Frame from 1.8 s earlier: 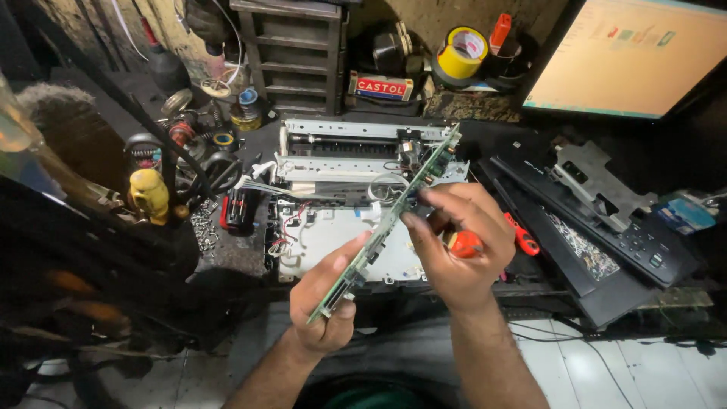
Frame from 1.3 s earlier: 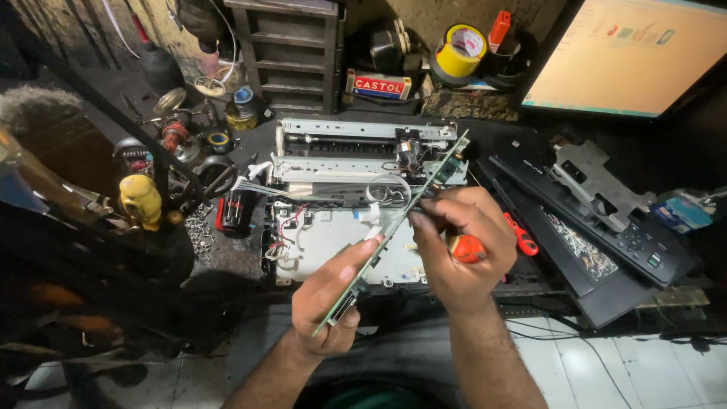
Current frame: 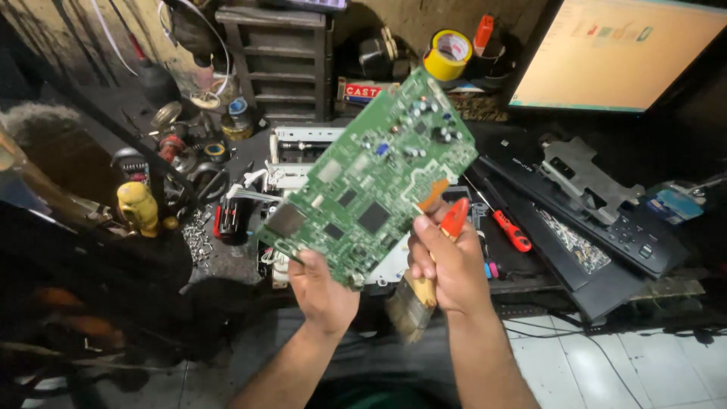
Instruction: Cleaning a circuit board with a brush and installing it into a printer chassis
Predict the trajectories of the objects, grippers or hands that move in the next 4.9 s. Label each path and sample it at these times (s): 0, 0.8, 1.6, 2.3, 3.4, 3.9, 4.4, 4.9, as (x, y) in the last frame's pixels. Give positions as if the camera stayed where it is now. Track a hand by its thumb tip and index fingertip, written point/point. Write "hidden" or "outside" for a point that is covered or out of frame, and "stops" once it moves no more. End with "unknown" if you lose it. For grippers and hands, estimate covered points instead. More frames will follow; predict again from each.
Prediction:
large green circuit board: (369, 182) (418, 165) (398, 226) (365, 199) (375, 198) (381, 200) (334, 184) (308, 182)
wooden paintbrush with red-tipped handle: (427, 278) (522, 182) (556, 169) (513, 202) (439, 226) (403, 226) (502, 194) (614, 246)
left hand: (308, 248)/(325, 246) (314, 229)/(322, 177) (325, 230)/(358, 232) (297, 229)/(335, 227) (313, 245)/(320, 274) (316, 242)/(347, 237) (298, 244)/(300, 227) (270, 249)/(252, 227)
right hand: (419, 218)/(415, 217) (484, 165)/(486, 150) (545, 149)/(528, 120) (559, 193)/(547, 201) (463, 228)/(465, 226) (434, 229)/(438, 221) (532, 210)/(541, 208) (643, 266)/(632, 262)

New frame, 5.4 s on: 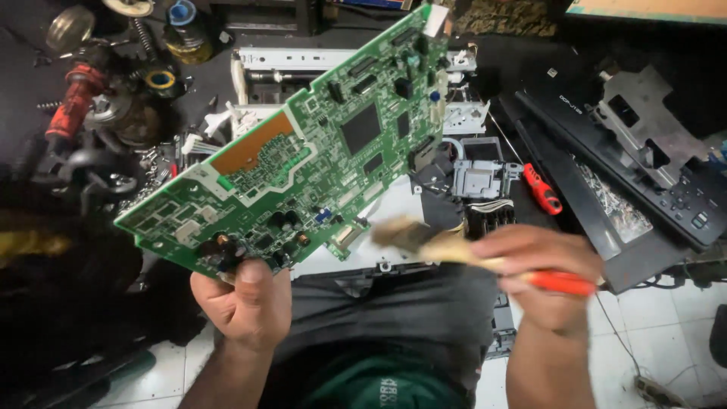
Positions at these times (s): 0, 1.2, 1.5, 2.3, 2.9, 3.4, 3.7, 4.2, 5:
large green circuit board: (304, 156) (296, 204) (289, 203) (300, 193) (321, 186) (318, 156) (346, 161) (387, 175) (394, 185)
wooden paintbrush with red-tipped handle: (471, 253) (390, 262) (377, 273) (563, 224) (440, 224) (517, 254) (626, 293) (602, 281) (608, 295)
left hand: (259, 261)/(261, 224) (229, 315)/(229, 280) (224, 323)/(233, 278) (239, 310)/(209, 241) (258, 295)/(255, 245) (256, 226)/(260, 217) (264, 207)/(280, 205) (298, 216)/(303, 243) (301, 242)/(322, 220)
right hand: (498, 281)/(501, 265) (390, 278)/(394, 273) (386, 283)/(396, 285) (591, 220)/(624, 202) (451, 234)/(466, 232) (528, 243)/(556, 255) (703, 313)/outside (663, 283)/(682, 290) (641, 296)/(694, 317)

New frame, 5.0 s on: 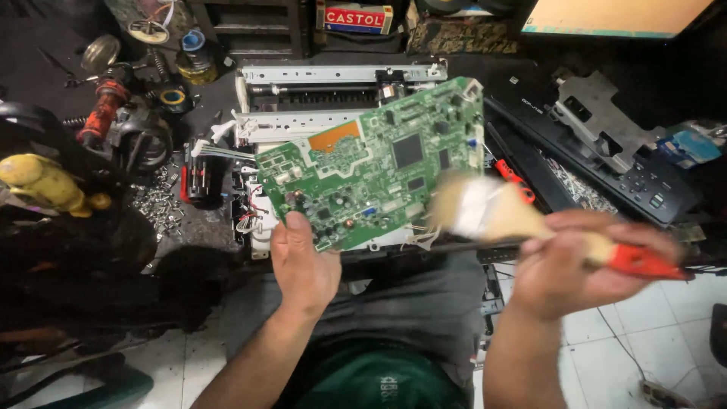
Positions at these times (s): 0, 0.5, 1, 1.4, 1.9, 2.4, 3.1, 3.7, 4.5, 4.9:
large green circuit board: (373, 166) (364, 178) (367, 185) (370, 186) (369, 184) (390, 198) (329, 155) (337, 131) (473, 243) (460, 187)
wooden paintbrush with red-tipped handle: (545, 231) (612, 211) (522, 244) (485, 215) (448, 257) (460, 217) (567, 207) (496, 188) hidden hidden
left hand: (294, 216)/(313, 201) (283, 220)/(296, 235) (291, 229)/(305, 236) (304, 234)/(307, 260) (299, 220)/(306, 237) (304, 228)/(311, 255) (234, 215)/(257, 165) (285, 165)/(275, 187) (423, 212)/(395, 134) (345, 280)/(348, 234)
right hand: (571, 228)/(611, 239) (658, 223)/(680, 236) (559, 264)/(578, 256) (515, 259)/(522, 259) (471, 281)/(490, 280) (475, 242)/(503, 235) (577, 230)/(584, 226) (520, 219)/(520, 198) (520, 227)/(518, 233) (486, 216)/(495, 195)

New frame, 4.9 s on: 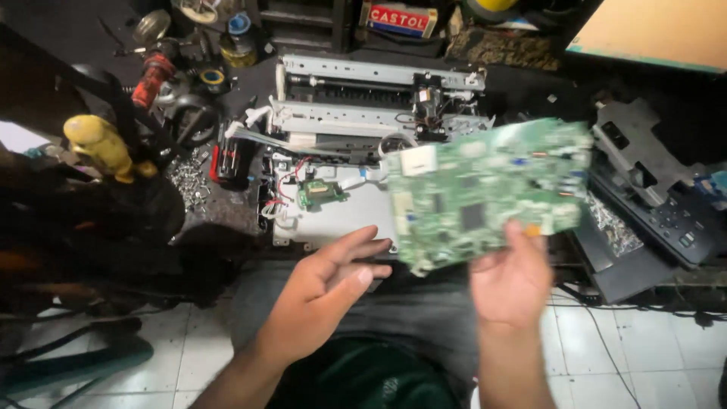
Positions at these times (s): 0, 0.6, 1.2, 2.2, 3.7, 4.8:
large green circuit board: (488, 195) (410, 181) (476, 163) hidden (372, 257) (360, 255)
yellowish wire bundle with white connectors: (443, 239) (443, 239) (443, 239) (439, 232) (474, 231) (475, 209)
left hand: (366, 273)/(373, 228) (330, 216)/(348, 200) (323, 239)/(347, 202) unknown
right hand: (512, 228)/(524, 208) (440, 226)/(446, 222) (518, 130)/(484, 119) (440, 255)/(420, 204) (468, 247)/(448, 218) (470, 218)/(461, 215)

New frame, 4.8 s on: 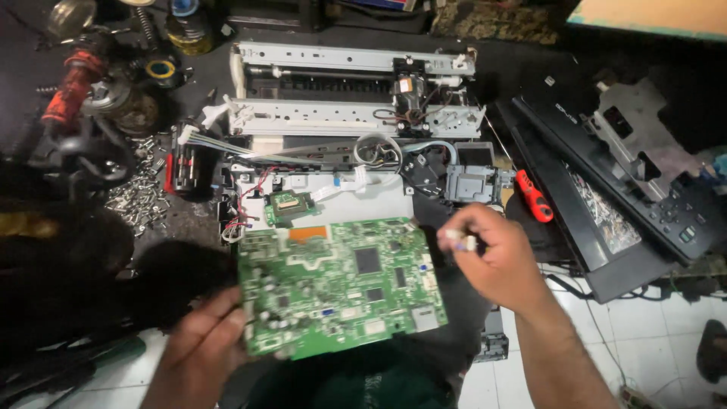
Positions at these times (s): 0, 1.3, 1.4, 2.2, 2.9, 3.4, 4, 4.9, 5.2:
large green circuit board: (338, 284) (340, 276) (342, 273) (347, 272) (343, 284) (341, 276) (334, 245) stops
yellowish wire bundle with white connectors: (462, 241) hidden hidden (429, 249) stops
small green module with white ribbon cable: (290, 206) (290, 206) (290, 206) (290, 206) (295, 206) (301, 186) (290, 181) (290, 190) (290, 190)
left hand: (247, 330)/(261, 303) (273, 302)/(257, 332) (267, 295)/(246, 317) (264, 218)/(279, 212) (258, 217)/(290, 195) (279, 182)/(289, 173) (265, 178)/(278, 164) (264, 186)/(255, 177) (253, 181)/(249, 164)
right hand: (457, 242)/(448, 240) (420, 299)/(419, 285) (420, 304)/(419, 285) (420, 292)/(381, 277) (403, 298)/(378, 286) (394, 291)/(373, 279) (394, 270)/(362, 253) (390, 260)/(357, 246) (390, 267)/(354, 248)

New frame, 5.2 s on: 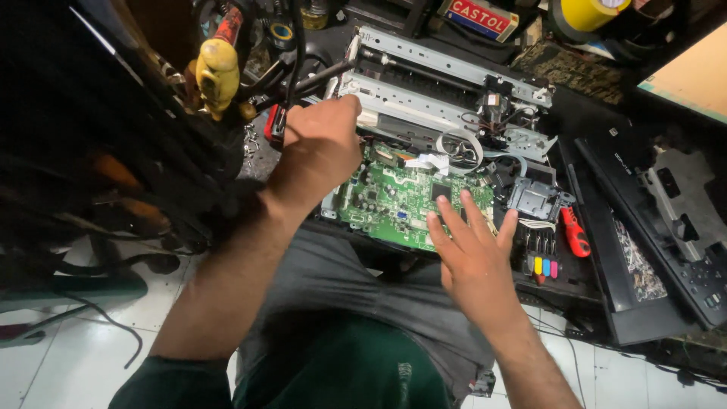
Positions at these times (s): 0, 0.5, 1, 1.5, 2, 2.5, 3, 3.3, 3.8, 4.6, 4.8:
large green circuit board: (417, 206) (416, 204) (424, 200) (422, 202) (421, 201) (415, 196) (417, 194) (416, 190) stops
left hand: (352, 138)/(351, 124) (353, 133)/(345, 114) (355, 189)/(339, 168) (351, 207)/(341, 198) (342, 208)/(333, 201) (339, 206)/(329, 200) (337, 204)/(330, 198) (341, 196)/(333, 193) (338, 199)/(333, 188) (339, 208)/(330, 184) (340, 208)/(329, 182)
right hand: (449, 247)/(427, 219) (442, 268)/(418, 224) (492, 253)/(527, 210) (499, 249)/(488, 214) (506, 240)/(495, 228) (499, 240)/(488, 227) (499, 241)/(487, 228) (497, 233)/(489, 225) (494, 236)/(485, 227) (492, 235)/(486, 225) (497, 241)/(491, 233)

